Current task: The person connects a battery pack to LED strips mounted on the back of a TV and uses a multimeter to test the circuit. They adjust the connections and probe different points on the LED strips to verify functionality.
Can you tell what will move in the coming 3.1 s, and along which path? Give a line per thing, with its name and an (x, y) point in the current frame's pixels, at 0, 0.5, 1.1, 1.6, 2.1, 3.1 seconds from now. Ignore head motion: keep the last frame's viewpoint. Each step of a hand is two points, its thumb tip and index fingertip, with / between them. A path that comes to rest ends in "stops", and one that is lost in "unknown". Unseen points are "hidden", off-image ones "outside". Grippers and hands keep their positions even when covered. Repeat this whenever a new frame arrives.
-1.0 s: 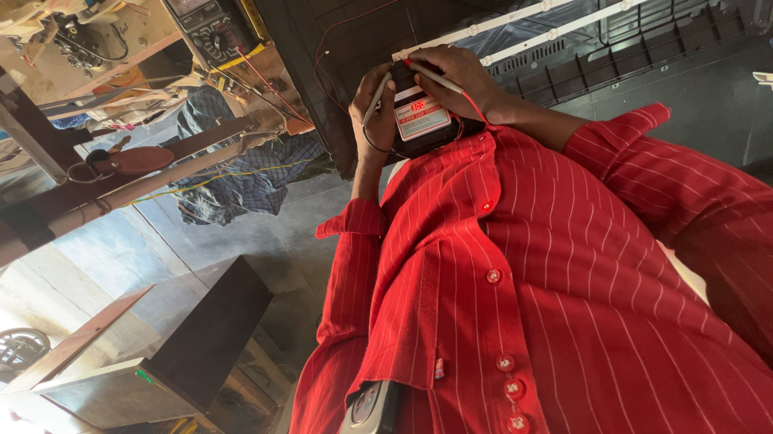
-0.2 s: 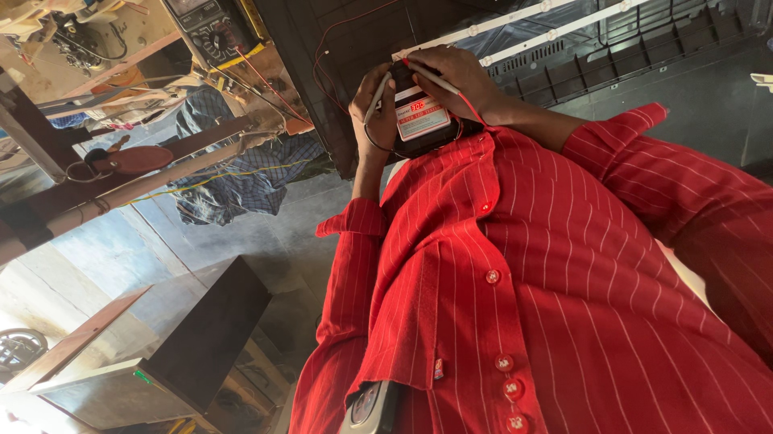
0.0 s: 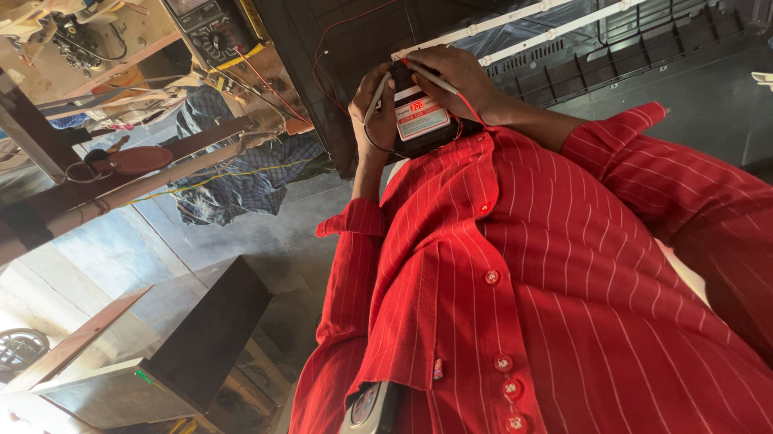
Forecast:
grey test probe with black lead: (377, 98) (375, 99) (370, 98) (362, 103) (371, 99) (360, 104)
grey test probe with red tip and lead: (432, 77) (431, 80) (422, 83) (412, 85) (425, 77) (411, 79)
left hand: (390, 80)/(386, 66) (387, 82)/(385, 67) (380, 85)/(377, 70) (374, 87)/(371, 72) (380, 85)/(377, 69) (373, 88)/(371, 72)
right hand: (415, 77)/(402, 55) (412, 77)/(397, 55) (408, 81)/(397, 63) (399, 83)/(389, 64) (409, 76)/(400, 60) (397, 76)/(388, 64)

